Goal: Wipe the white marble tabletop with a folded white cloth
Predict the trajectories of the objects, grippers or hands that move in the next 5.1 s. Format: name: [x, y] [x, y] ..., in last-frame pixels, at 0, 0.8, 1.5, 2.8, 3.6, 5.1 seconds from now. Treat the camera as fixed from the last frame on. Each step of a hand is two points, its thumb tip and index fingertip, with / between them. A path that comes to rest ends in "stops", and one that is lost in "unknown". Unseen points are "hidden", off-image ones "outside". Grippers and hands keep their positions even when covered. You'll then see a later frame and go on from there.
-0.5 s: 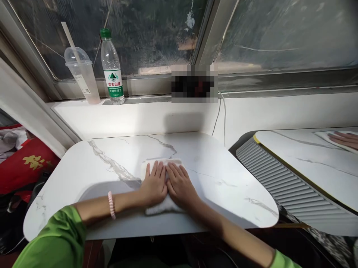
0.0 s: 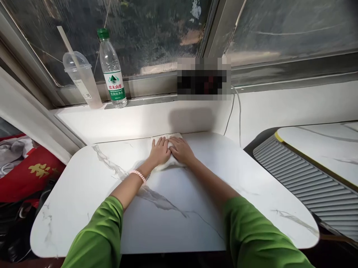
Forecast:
folded white cloth: [168, 152] [145, 191] [143, 153] [116, 177] [103, 155] [137, 151]
left hand: [168, 147]/[168, 139] [144, 183]/[148, 171] [140, 151]/[141, 146] [113, 172]/[116, 162] [101, 152]/[105, 145] [136, 148]/[138, 142]
right hand: [172, 145]/[167, 140] [148, 186]/[145, 171] [143, 154]/[141, 146] [113, 176]/[116, 163] [102, 154]/[105, 145] [139, 149]/[137, 141]

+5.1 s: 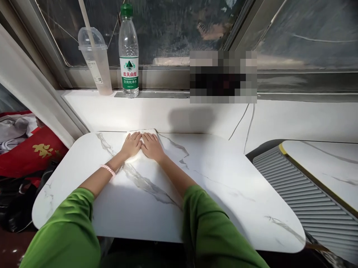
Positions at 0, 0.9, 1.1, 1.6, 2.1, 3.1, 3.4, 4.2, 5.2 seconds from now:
folded white cloth: [140, 144] [176, 164] [174, 147] [221, 200] [236, 175] [202, 213] [196, 195] [189, 158] [164, 149]
left hand: [140, 140]/[143, 135] [175, 158]/[176, 149] [173, 142]/[174, 136] [234, 195]/[223, 177] [240, 169]/[235, 158] [205, 207]/[203, 187] [196, 188]/[196, 173] [188, 153]/[188, 145] [163, 146]/[166, 139]
right hand: [143, 142]/[142, 135] [178, 162]/[176, 151] [176, 145]/[172, 137] [233, 198]/[222, 180] [241, 171]/[233, 160] [206, 212]/[205, 186] [199, 193]/[195, 172] [191, 156]/[188, 146] [166, 148]/[166, 139]

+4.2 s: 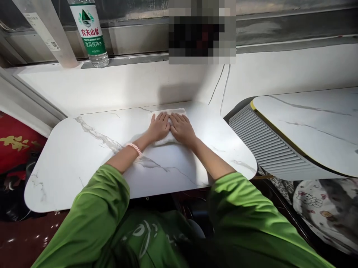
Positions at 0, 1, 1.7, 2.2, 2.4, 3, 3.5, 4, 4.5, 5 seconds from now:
folded white cloth: [169, 127] [146, 123] [140, 163] [130, 158] [126, 135] [123, 136] [108, 181] [108, 127] [91, 153] [65, 178]
left hand: [168, 122]/[168, 115] [144, 120]/[147, 113] [139, 159]/[140, 146] [127, 155]/[129, 143] [122, 133]/[125, 125] [119, 134]/[119, 125] [104, 180]/[107, 164] [104, 124]/[109, 118] [86, 151]/[91, 140] [58, 175]/[64, 160]
right hand: [171, 125]/[169, 116] [148, 121]/[147, 113] [141, 162]/[140, 147] [131, 156]/[129, 144] [126, 135]/[124, 126] [122, 135]/[121, 126] [106, 183]/[104, 165] [105, 126]/[107, 119] [88, 154]/[92, 140] [59, 176]/[62, 159]

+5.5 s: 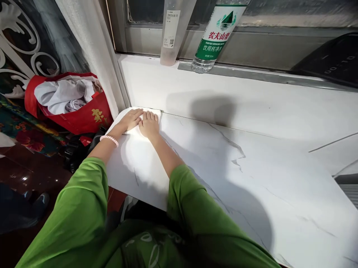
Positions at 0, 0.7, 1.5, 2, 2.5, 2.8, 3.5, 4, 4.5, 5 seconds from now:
folded white cloth: [142, 122] [120, 152] [151, 124] [152, 144] [157, 178] [166, 147] [178, 141] [191, 192] [202, 157] [209, 140]
left hand: [139, 119]/[144, 113] [117, 146]/[123, 137] [150, 120]/[154, 114] [150, 140]/[153, 131] [156, 172]/[159, 158] [164, 143]/[168, 134] [178, 137]/[179, 128] [194, 191]/[194, 172] [203, 155]/[203, 141] [212, 138]/[213, 126]
right hand: [141, 121]/[144, 113] [117, 151]/[123, 137] [152, 122]/[154, 114] [153, 142]/[153, 131] [158, 177]/[159, 160] [169, 146]/[167, 135] [181, 140]/[179, 129] [198, 193]/[193, 173] [208, 156]/[203, 143] [217, 137]/[213, 127]

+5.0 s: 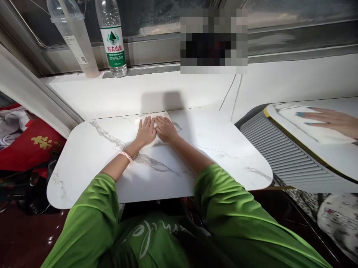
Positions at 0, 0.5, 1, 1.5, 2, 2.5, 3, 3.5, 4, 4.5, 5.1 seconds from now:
folded white cloth: [155, 130] [182, 173] [177, 130] [179, 126] [236, 168] [218, 134] [208, 116] [209, 152] [200, 154] [187, 120] [187, 135]
left hand: [155, 128]/[153, 118] [185, 173]/[183, 155] [177, 127]/[176, 117] [180, 124]/[178, 114] [244, 166]/[235, 147] [221, 134]/[216, 121] [213, 113]/[208, 106] [214, 151]/[209, 137] [204, 154]/[200, 139] [188, 118]/[187, 110] [188, 133]/[186, 123]
right hand: [158, 126]/[154, 119] [187, 171]/[182, 155] [180, 126]/[176, 118] [183, 123]/[179, 115] [246, 163]/[233, 148] [225, 131]/[215, 122] [214, 112]/[208, 106] [215, 150]/[209, 138] [206, 152]/[199, 139] [190, 117]/[186, 111] [190, 132]/[186, 123]

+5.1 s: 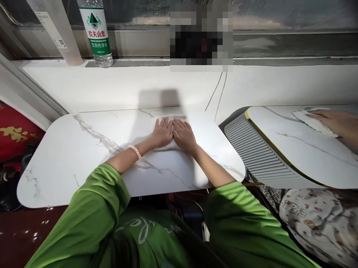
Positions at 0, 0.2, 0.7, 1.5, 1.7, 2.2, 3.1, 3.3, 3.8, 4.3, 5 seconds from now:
folded white cloth: [172, 133] [170, 159] [162, 155] [153, 120] [152, 130] [145, 175] [134, 122] [132, 125] [123, 179] [119, 158] [118, 122]
left hand: [172, 131]/[172, 121] [171, 159]/[170, 143] [163, 155]/[162, 140] [151, 118]/[151, 110] [151, 128]/[150, 119] [146, 174]/[145, 158] [131, 118]/[133, 111] [130, 124]/[131, 116] [122, 177]/[122, 161] [115, 159]/[116, 146] [114, 121]/[117, 113]
right hand: [175, 130]/[172, 121] [172, 158]/[168, 142] [165, 152]/[161, 140] [155, 117]/[151, 111] [154, 127]/[151, 119] [148, 172]/[145, 158] [135, 117]/[134, 111] [134, 123]/[132, 116] [124, 176]/[120, 160] [119, 156]/[117, 145] [119, 119]/[117, 114]

